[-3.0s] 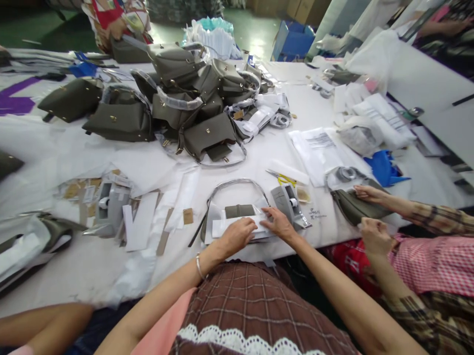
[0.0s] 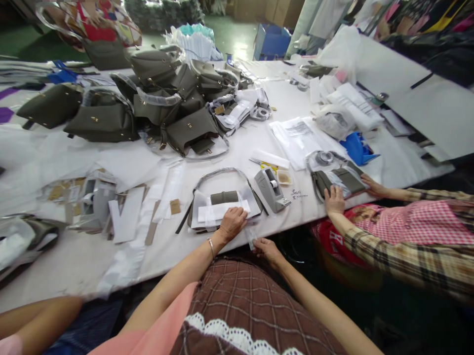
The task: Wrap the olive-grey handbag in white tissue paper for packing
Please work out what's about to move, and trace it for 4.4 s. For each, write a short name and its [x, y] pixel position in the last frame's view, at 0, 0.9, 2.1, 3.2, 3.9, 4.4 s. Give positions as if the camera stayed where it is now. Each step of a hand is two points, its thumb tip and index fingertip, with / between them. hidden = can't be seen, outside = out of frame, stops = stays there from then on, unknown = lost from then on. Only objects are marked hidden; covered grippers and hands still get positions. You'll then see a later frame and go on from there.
left hand: [247, 220]/[245, 217] [248, 226]/[246, 222] [241, 215]/[242, 216] [246, 220]/[245, 219] [224, 215]/[217, 197] [226, 214]/[218, 196]
right hand: [252, 240]/[256, 248] [248, 216]/[251, 220] [243, 208]/[243, 211] [239, 187]/[239, 186] [227, 205]/[225, 193] [228, 205]/[226, 194]

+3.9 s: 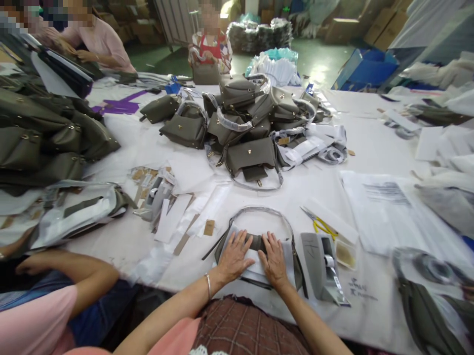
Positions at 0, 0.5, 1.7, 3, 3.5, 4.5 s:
olive-grey handbag with white tissue wrap: [256, 256] [253, 257] [252, 261] [251, 266] stops
small brown hang tag: [209, 228] [209, 228] [209, 228] [208, 237] [211, 230] [210, 241]
left hand: [254, 263]/[252, 238] [255, 263]/[254, 237] [247, 256]/[248, 242] [213, 227]/[212, 220] [212, 221]/[215, 218] [205, 228]/[203, 241]
right hand: [260, 252]/[262, 236] [261, 252]/[262, 236] [259, 241]/[261, 233] [224, 252]/[228, 235] [225, 244]/[224, 246] [229, 242]/[229, 245]

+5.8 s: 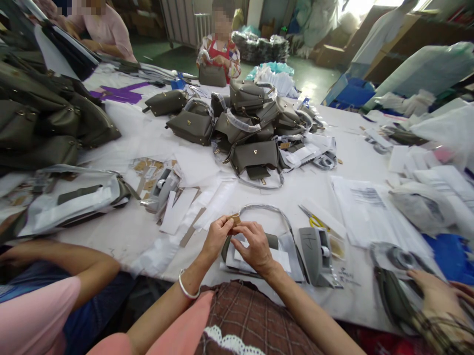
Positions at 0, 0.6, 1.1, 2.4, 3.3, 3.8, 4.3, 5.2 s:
small brown hang tag: [234, 223] [235, 229] [221, 216] [238, 225] [257, 232] [258, 239] [252, 233] hidden
left hand: [236, 219]/[239, 221] [236, 222]/[238, 224] [218, 217]/[219, 218] [243, 219]/[240, 224] [258, 232]/[259, 239] [236, 213]/[239, 217] [241, 213]/[241, 212] [234, 208]/[233, 211]
right hand: [233, 238]/[233, 233] [239, 226]/[237, 226] [251, 225]/[252, 227] [244, 234]/[246, 237] [264, 211]/[263, 216] [249, 220]/[248, 217] [242, 219]/[244, 222] [248, 222]/[244, 220]

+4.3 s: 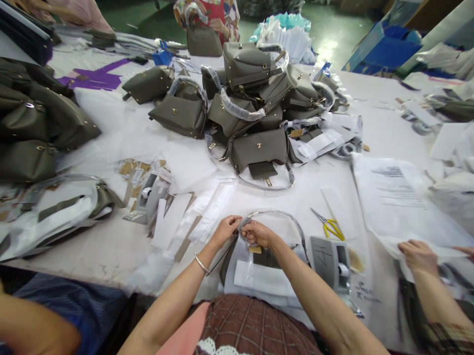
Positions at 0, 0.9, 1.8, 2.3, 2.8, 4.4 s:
left hand: [242, 222]/[242, 219] [233, 219]/[232, 222] [237, 222]/[236, 223] [233, 218]/[234, 219] [233, 229]/[228, 218] [222, 230]/[219, 234]
right hand: [243, 231]/[245, 234] [250, 232]/[245, 228] [236, 229]/[236, 224] [232, 230]/[235, 223] [235, 228]/[238, 225] [237, 230]/[233, 226]

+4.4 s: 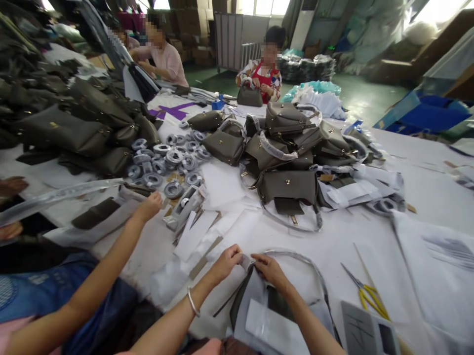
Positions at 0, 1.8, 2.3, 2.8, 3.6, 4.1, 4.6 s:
coiled strap in plastic wrap: [194, 179] [192, 178] [193, 169] [275, 267] [275, 262] [272, 261] [270, 261]
left hand: [243, 256]/[239, 259] [205, 184]/[203, 185] [201, 171]/[195, 165] [273, 253]/[269, 249] [221, 212]/[224, 208] [206, 193]/[209, 193] [210, 213]/[213, 208]
right hand: [255, 262]/[250, 256] [276, 261]/[275, 260] [276, 261]/[275, 260] [293, 266]/[293, 258] [279, 256]/[279, 251] unknown

